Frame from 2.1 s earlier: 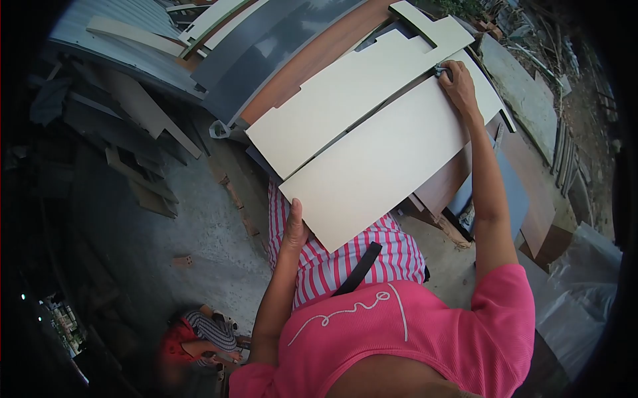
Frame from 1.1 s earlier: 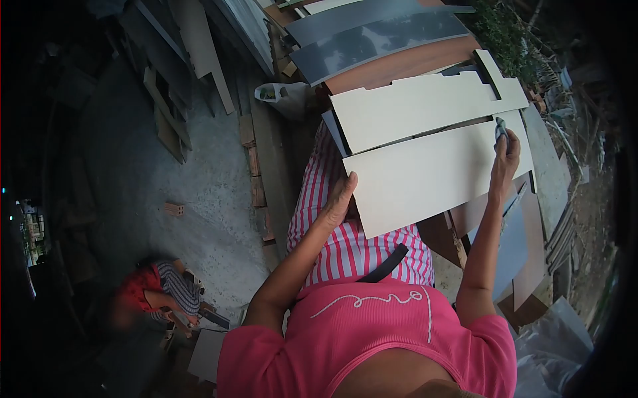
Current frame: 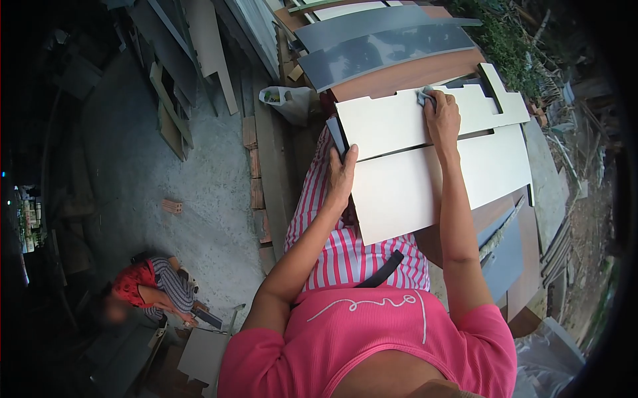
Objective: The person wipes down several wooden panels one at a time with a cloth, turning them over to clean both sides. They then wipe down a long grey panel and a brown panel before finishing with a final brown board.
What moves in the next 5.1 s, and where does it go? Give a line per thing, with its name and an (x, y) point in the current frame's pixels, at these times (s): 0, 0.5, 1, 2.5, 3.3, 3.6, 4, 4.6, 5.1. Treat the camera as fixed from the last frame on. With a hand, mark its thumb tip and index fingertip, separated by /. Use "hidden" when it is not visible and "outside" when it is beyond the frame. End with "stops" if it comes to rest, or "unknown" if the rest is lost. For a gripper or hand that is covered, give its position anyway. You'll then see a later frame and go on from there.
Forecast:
light blue cloth: (426, 96) (415, 92) (397, 127) (512, 116) (502, 83) (525, 102) (530, 116) (482, 120) (368, 129)
left hand: (355, 146)/(344, 145) (356, 146)/(342, 145) (355, 146)/(343, 144) (350, 149)/(346, 144) (342, 154)/(339, 149) (343, 153)/(339, 149) (344, 152)/(341, 145) (352, 148)/(347, 141) (352, 147)/(344, 142)
right hand: (428, 100)/(431, 91) (417, 97)/(418, 89) (403, 136)/(401, 122) (512, 119)/(515, 114) (504, 87)/(504, 81) (527, 108)/(529, 104) (531, 122)/(532, 120) (486, 129)/(486, 117) (376, 148)/(369, 130)

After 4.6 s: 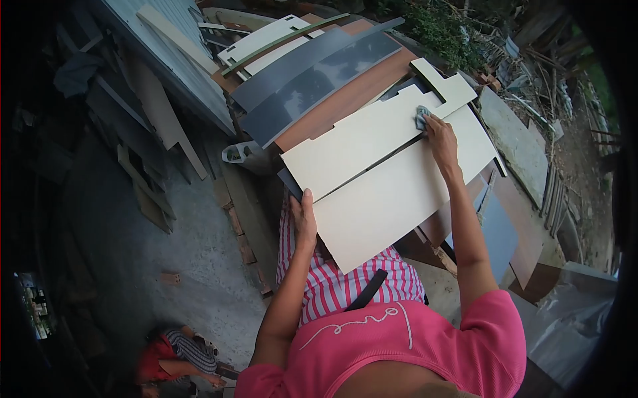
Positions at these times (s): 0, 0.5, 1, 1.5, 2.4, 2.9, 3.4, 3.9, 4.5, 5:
light blue cloth: (423, 118) (314, 170) (402, 120) (368, 118) (443, 102) (423, 69) (440, 76) (468, 84) (471, 103) (311, 183)
right hand: (429, 125)/(426, 114) (326, 184)/(314, 171) (408, 135)/(404, 120) (372, 133)/(367, 113) (441, 111)/(447, 101) (421, 76)/(428, 66) (439, 84)/(443, 74) (463, 86)/(473, 84) (471, 108)/(472, 100) (326, 199)/(311, 185)

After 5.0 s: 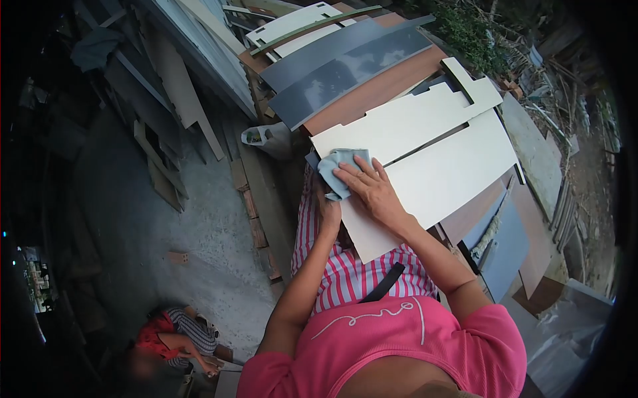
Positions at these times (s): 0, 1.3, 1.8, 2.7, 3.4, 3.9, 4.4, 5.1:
light blue cloth: (341, 169) (412, 133) (352, 152) (429, 98) (493, 111) (482, 90) (495, 93) (510, 92)
left hand: (330, 181)/(325, 169) (326, 174)/(328, 174) (322, 178)/(324, 175) (327, 175)/(328, 173) (323, 177)/(326, 177) (317, 181)/(324, 181) (321, 181)/(325, 179) (333, 165)/(329, 140)
right hand: (354, 187)/(340, 171) (415, 146)/(418, 137) (360, 167)/(361, 155) (433, 107)/(432, 94) (496, 120)/(496, 115) (485, 95)/(486, 91) (497, 95)/(498, 95) (510, 93)/(509, 92)

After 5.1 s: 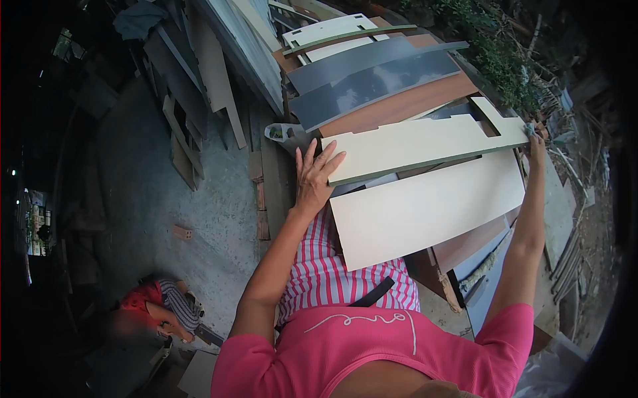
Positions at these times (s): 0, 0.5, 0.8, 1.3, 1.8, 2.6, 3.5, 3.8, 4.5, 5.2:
light blue cloth: (531, 130) (563, 140) (561, 148) (521, 114) (352, 194) (307, 195) (359, 178) (345, 202) (399, 148) (481, 126)
narrow notched cream panel: (424, 143) (453, 193) (461, 219) (406, 189) (400, 180) (398, 180) (403, 178) (404, 181) (395, 182) (401, 174)
left hand: (339, 172)/(339, 148) (353, 235)/(365, 215) (363, 269)/(370, 242) (310, 209)/(322, 202) (287, 202)/(316, 198) (276, 210)/(307, 199) (289, 204)/(314, 194) (284, 205)/(312, 195) (307, 201)/(321, 200) (306, 202)/(320, 199)
right hand: (530, 131)/(530, 131) (568, 139)/(565, 141) (566, 148)/(565, 151) (528, 117)/(530, 112) (364, 211)/(361, 198) (318, 224)/(304, 208) (364, 189)/(355, 174) (341, 224)/(336, 216) (400, 158)/(398, 152) (470, 129)/(472, 127)

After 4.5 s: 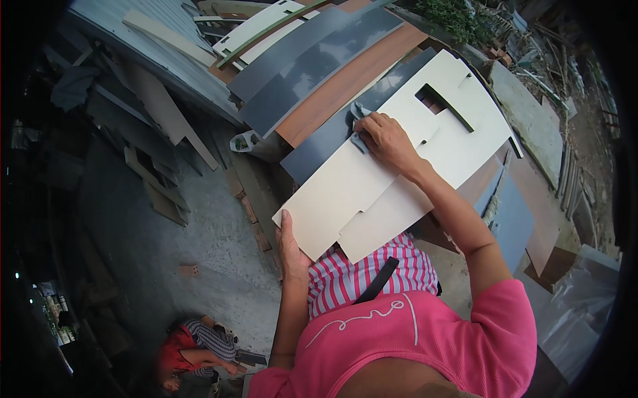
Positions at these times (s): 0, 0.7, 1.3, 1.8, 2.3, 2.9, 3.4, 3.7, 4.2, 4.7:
light blue cloth: (360, 122) (442, 71) (467, 94) (452, 60) (456, 79) (470, 109) (460, 101) (428, 52) (393, 16) (392, 22)
narrow notched cream panel: (369, 157) (378, 145) (380, 144) (379, 143) (379, 142) (375, 154) (357, 149) (315, 93) (300, 49) (302, 44)
right hand: (364, 133)/(360, 127) (431, 77)/(432, 75) (471, 92)/(473, 88) (451, 56)/(457, 52) (461, 75)/(464, 72) (462, 116)/(472, 100) (449, 112)/(464, 94) (418, 61)/(433, 48) (385, 23)/(400, 16) (389, 23)/(391, 17)

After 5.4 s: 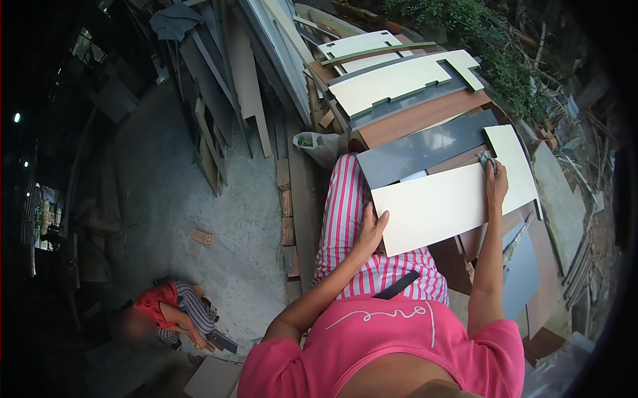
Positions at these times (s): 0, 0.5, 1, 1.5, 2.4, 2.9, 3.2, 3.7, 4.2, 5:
light blue cloth: (486, 159) (486, 160) (487, 160) (387, 191) (411, 214) (532, 183) (509, 154) (502, 146) (492, 133) (526, 154)
left hand: (387, 211)/(378, 199) (386, 217)/(378, 205) (380, 213)/(380, 207) (359, 194)/(383, 195) (383, 205)/(391, 204) (387, 208)/(390, 206) stops
right hand: (491, 163)/(494, 160) (491, 163)/(494, 160) (493, 164)/(495, 160) (388, 221)/(385, 202) (416, 234)/(416, 225) (533, 183)/(537, 183) (505, 160)/(509, 155) (504, 147)/(506, 142) (490, 136)/(493, 131) (517, 154)/(523, 147)

